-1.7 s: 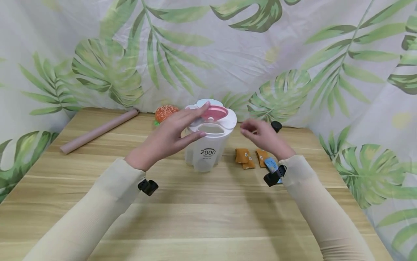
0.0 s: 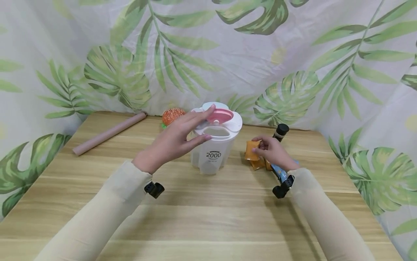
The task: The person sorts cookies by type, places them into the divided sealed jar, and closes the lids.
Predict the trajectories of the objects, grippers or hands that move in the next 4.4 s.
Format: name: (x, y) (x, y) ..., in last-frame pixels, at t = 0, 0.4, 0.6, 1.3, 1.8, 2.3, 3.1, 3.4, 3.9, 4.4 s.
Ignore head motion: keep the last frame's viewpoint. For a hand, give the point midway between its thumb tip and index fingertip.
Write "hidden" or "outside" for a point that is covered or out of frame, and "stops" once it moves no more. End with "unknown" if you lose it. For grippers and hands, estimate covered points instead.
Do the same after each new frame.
orange cookie packet: (253, 151) (256, 131) (258, 120) (224, 123) (218, 132) hidden hidden hidden hidden hidden
right hand: (243, 145) (250, 125) (252, 113) (222, 120) (210, 134) (211, 134) (240, 117) (242, 131) (244, 153) (243, 152)

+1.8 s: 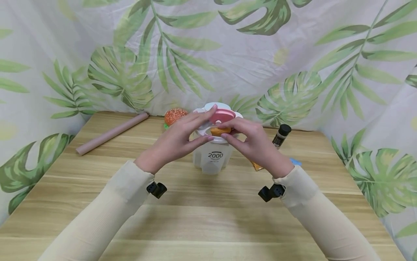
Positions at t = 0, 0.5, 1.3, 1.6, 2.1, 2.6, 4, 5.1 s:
orange cookie packet: (257, 166) (257, 166) (257, 166) (257, 166) (254, 160) (253, 160) (256, 109) (205, 127)
right hand: (212, 134) (213, 135) (242, 117) (244, 131) (246, 153) (245, 153) (261, 106) (215, 130)

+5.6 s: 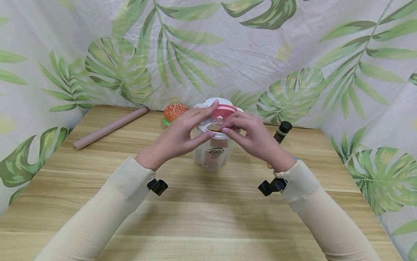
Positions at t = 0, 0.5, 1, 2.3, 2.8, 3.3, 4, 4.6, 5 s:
orange cookie packet: (271, 159) (271, 159) (271, 159) (269, 155) (268, 153) (266, 146) (255, 124) (238, 117) (229, 119)
right hand: (214, 132) (215, 133) (243, 125) (261, 149) (259, 149) (256, 142) (246, 121) (231, 113) (225, 118)

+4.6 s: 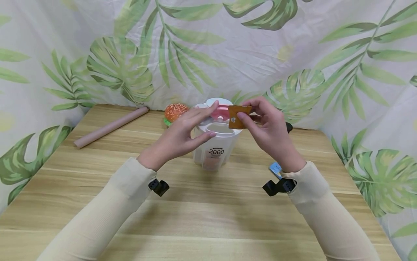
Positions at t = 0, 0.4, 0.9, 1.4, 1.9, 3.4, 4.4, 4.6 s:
orange cookie packet: (239, 117) (229, 119) (223, 125) (220, 128) hidden hidden hidden hidden
right hand: (232, 113) (226, 118) (219, 123) (217, 128) (216, 129) (224, 112) (223, 125) (223, 128)

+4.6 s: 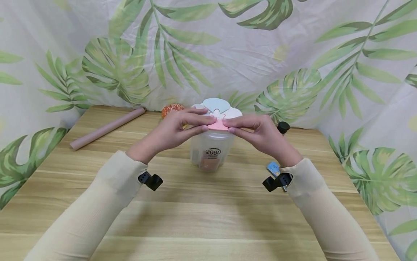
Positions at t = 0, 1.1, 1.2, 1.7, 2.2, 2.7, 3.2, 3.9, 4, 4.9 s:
left hand: (203, 126) (203, 130) (204, 130) (176, 111) (179, 120) (179, 112) (183, 101) (184, 97) (184, 96) (201, 133)
right hand: (219, 129) (218, 135) (219, 134) (238, 106) (238, 107) (240, 115) (241, 138) (236, 150) (236, 149) (214, 136)

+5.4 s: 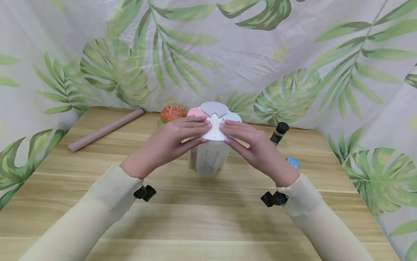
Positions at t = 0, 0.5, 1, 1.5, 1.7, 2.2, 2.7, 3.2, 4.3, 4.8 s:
blue cookie packet: (293, 163) (293, 163) (293, 163) (293, 163) (293, 163) (293, 163) (293, 163) (291, 165) (293, 164) (294, 154)
left hand: (200, 136) (200, 134) (204, 127) (203, 124) stops
right hand: (215, 137) (218, 136) (220, 125) (219, 115) (219, 115) (229, 117) (261, 139) (283, 158) (285, 158) (285, 147)

